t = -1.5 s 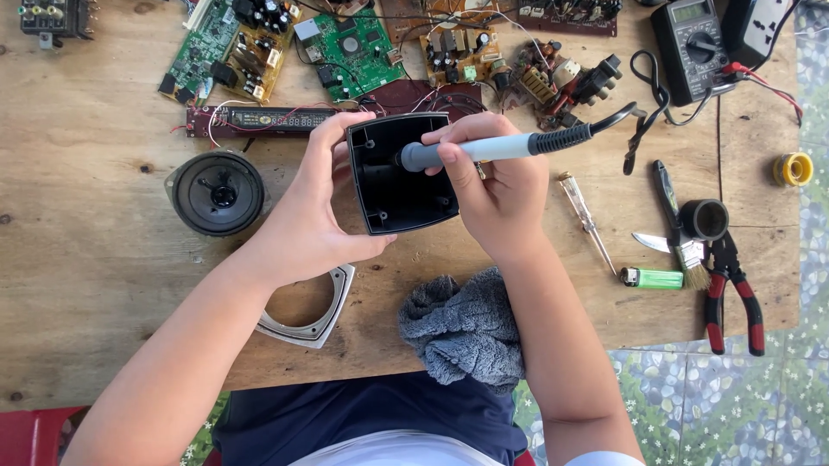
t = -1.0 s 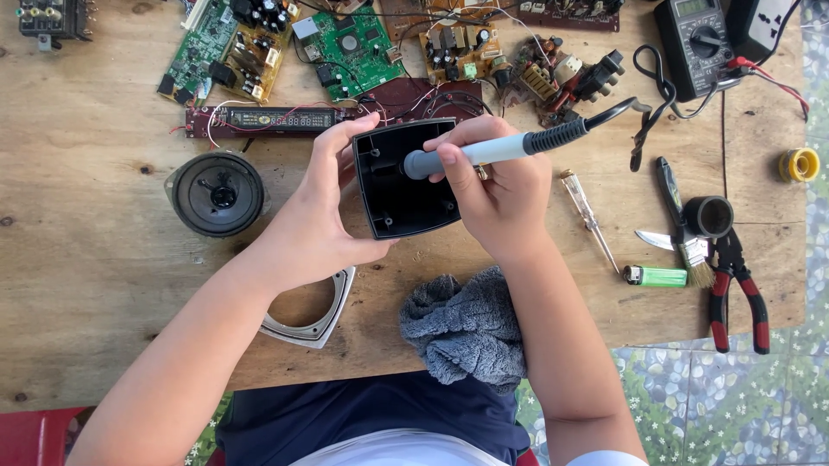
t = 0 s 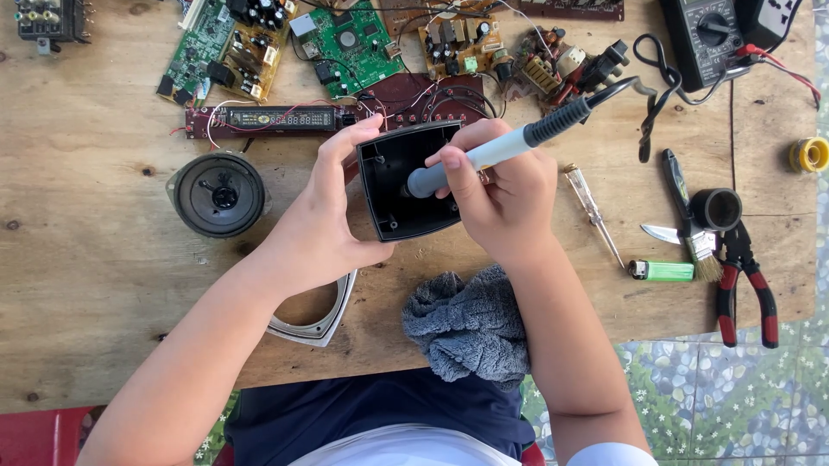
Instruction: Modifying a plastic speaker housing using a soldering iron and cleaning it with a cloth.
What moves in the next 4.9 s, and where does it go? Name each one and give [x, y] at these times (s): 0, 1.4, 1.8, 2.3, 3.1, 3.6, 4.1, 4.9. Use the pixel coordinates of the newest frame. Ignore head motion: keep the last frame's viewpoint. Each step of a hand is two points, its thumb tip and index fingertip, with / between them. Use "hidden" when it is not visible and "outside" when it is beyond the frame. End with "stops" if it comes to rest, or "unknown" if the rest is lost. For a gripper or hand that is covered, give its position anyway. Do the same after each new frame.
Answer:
silver and black plastic speaker housing: [409, 181] [407, 173] [408, 177] [417, 180] [411, 194] [385, 164] [389, 166] [346, 135]
grey soldering iron: [490, 154] [503, 173] [506, 167] [565, 189] [543, 196] [571, 183] [525, 191] [521, 190]
left hand: [398, 244]/[374, 131] [400, 242]/[360, 127] [401, 247]/[364, 131] [403, 249]/[377, 124] [402, 248]/[396, 134] [395, 236]/[327, 109] [385, 221]/[332, 143] [382, 189]/[273, 103]
right hand: [451, 149]/[442, 160] [477, 169]/[474, 151] [478, 161]/[474, 145] [567, 196]/[547, 166] [534, 207]/[506, 177] [630, 172]/[578, 163] [576, 192]/[525, 170] [541, 203]/[508, 174]

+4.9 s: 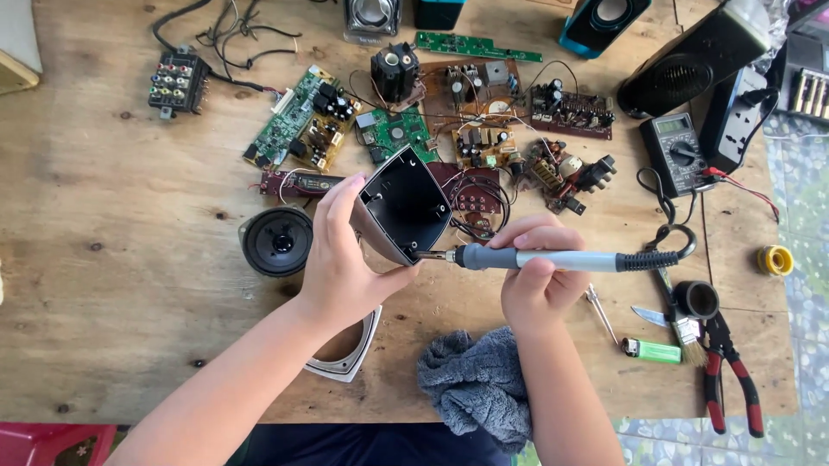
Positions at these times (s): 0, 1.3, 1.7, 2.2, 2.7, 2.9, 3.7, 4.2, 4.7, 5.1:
silver and black plastic speaker housing: [402, 207] [385, 199] [423, 238] [422, 218] [429, 225] [428, 224] [433, 224] [416, 208] stops
grey soldering iron: [531, 259] [564, 247] [532, 258] [534, 244] [523, 245] [521, 246] [544, 251] [582, 248] [536, 245] [522, 246]
left hand: [419, 249]/[358, 180] [407, 253]/[319, 184] [424, 280]/[392, 222] [422, 267]/[404, 203] [440, 276]/[394, 213] [440, 275]/[391, 211] [434, 270]/[401, 233] [421, 254]/[379, 212] [422, 256]/[376, 215] [419, 249]/[373, 210]
right hand: [546, 268]/[521, 247] [580, 238]/[571, 232] [513, 248]/[515, 245] [516, 232]/[516, 233] [490, 235]/[497, 231] [486, 235]/[496, 234] [531, 241]/[529, 245] [593, 238]/[579, 240] [517, 232]/[521, 235] [494, 240]/[505, 240]

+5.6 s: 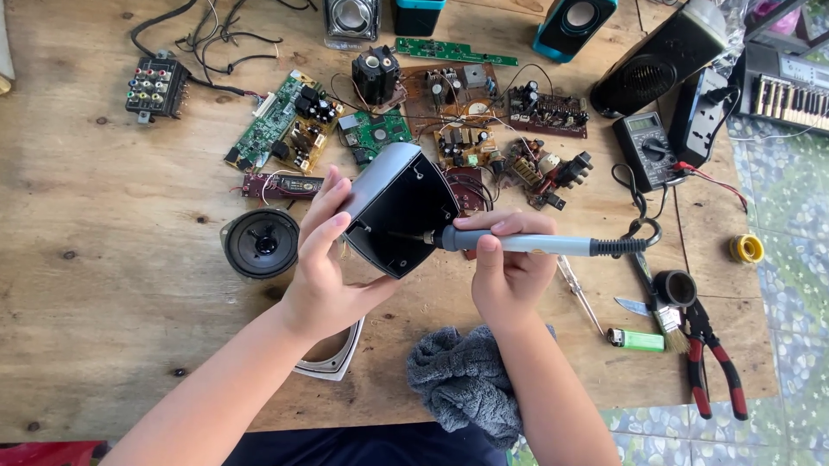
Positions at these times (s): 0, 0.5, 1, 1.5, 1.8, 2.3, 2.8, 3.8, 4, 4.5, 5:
silver and black plastic speaker housing: [400, 210] [406, 214] [407, 219] [395, 203] [385, 192] [424, 222] [424, 241] [395, 236] [403, 236] [411, 254] [406, 239]
grey soldering iron: [513, 242] [511, 247] [520, 247] [528, 247] [508, 245] [550, 238] [538, 230] [506, 232] [541, 229] [522, 226] [540, 225]
left hand: [413, 256]/[346, 215] [420, 262]/[351, 226] [423, 269]/[355, 232] [411, 250]/[341, 219] [406, 242]/[316, 200] [424, 286]/[382, 182] [413, 295]/[390, 186] [366, 279]/[367, 170] [398, 289]/[371, 174] [426, 300]/[394, 203] [413, 289]/[369, 190]
right hand: [488, 234]/[499, 235] [485, 245]/[498, 239] [497, 241]/[508, 240] [510, 242]/[516, 240] [480, 243]/[493, 237] [527, 227]/[534, 222] [506, 223]/[522, 218] [466, 224]/[481, 219] [510, 216]/[519, 216] [487, 220]/[494, 217] [516, 217]/[522, 208]

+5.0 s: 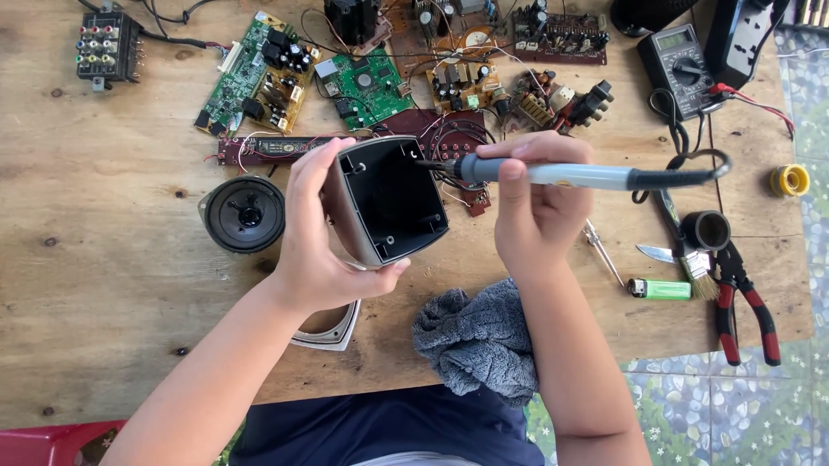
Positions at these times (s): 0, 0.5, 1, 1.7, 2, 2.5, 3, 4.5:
silver and black plastic speaker housing: [387, 202] [383, 195] [396, 201] [444, 450] outside outside outside [115, 326]
grey soldering iron: [544, 173] [598, 192] [555, 190] [593, 169] [565, 171] [541, 175] [517, 176] [510, 184]
left hand: [401, 258]/[335, 147] [412, 269]/[330, 205] [420, 276]/[373, 221] outside/[352, 397] outside outside [96, 401]/outside [159, 381]/[135, 284]
right hand: [514, 166]/[522, 154] [588, 173]/[587, 176] [527, 183]/[530, 172] [589, 155]/[581, 154] [560, 157]/[557, 156] [548, 162]/[549, 162] [537, 169]/[525, 168] [530, 162]/[512, 184]

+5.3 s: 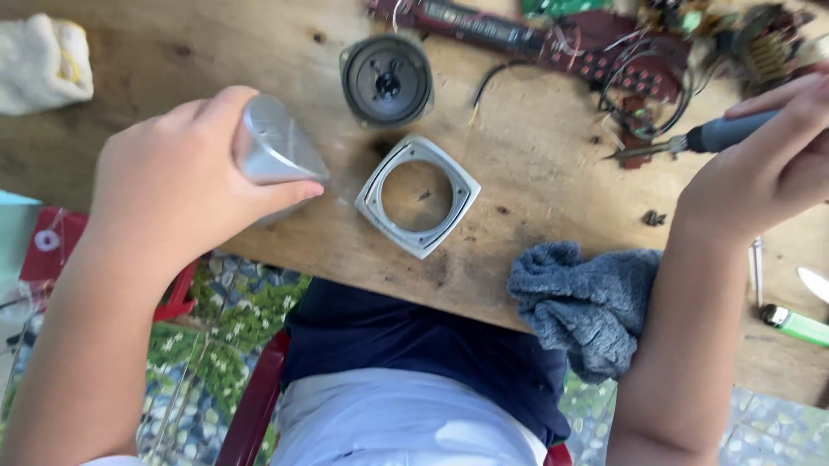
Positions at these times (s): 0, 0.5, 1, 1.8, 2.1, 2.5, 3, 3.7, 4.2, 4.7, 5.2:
silver and black plastic speaker housing: [276, 149] [272, 350] [544, 383] [525, 318] [574, 383] [566, 458] [538, 460] [529, 429] outside [484, 361] [551, 279]
grey soldering iron: [738, 132] [787, 165] [797, 177] [814, 196] stops
blue-grey cloth: [583, 304] [583, 304] [583, 304] [755, 429] [716, 426] [658, 421] [589, 415] [596, 433] [611, 406] [573, 335] [610, 276]
left hand: [318, 189]/[250, 94] [112, 307]/[353, 212] [461, 290]/[598, 319] [463, 272]/[532, 241] [538, 435]/[571, 325] outside/[567, 442] outside/[566, 360] outside/[547, 325] outside/[542, 352] [471, 333]/[514, 272] [551, 274]/[548, 244]
right hand: outside/[739, 123] outside/[804, 142] unknown

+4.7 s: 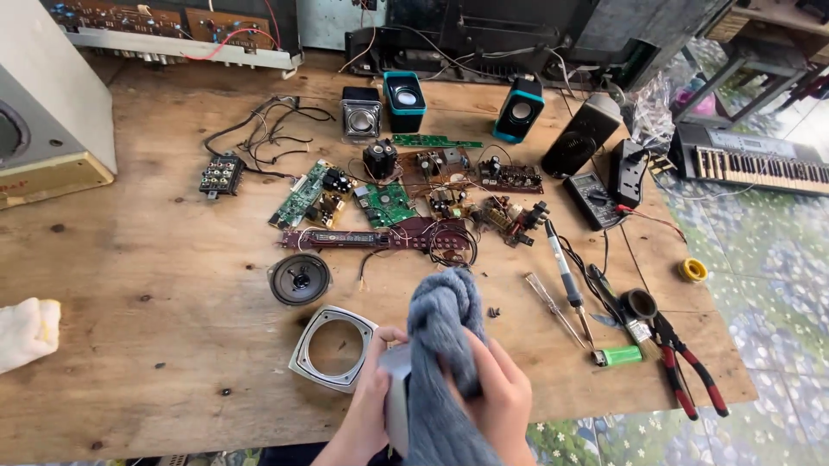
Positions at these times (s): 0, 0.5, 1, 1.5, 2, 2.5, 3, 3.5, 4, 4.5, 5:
silver and black plastic speaker housing: [402, 395] [435, 350] [444, 347] [444, 348] [443, 348] [444, 345] [445, 344] [430, 338] [409, 335] [412, 331] [435, 336]
blue-grey cloth: [444, 362] [471, 339] [475, 314] [474, 306] [476, 293] [476, 306] [477, 295] [478, 316] [467, 313] [452, 308] [465, 306]
left hand: [384, 369]/[406, 344] [431, 345]/[428, 334] [437, 349]/[426, 329] [436, 355]/[424, 330] [437, 354]/[424, 330] [435, 355]/[422, 331] [441, 357]/[422, 327] [437, 362]/[412, 315] [388, 348]/[402, 307] [391, 326]/[402, 308] [428, 356]/[412, 323]
right hand: [446, 359]/[459, 332] [449, 308]/[460, 281] [459, 318]/[473, 279] [460, 317]/[474, 275] [451, 320]/[457, 272] [461, 318]/[477, 276] [458, 317]/[468, 270] [470, 321]/[466, 306] unknown

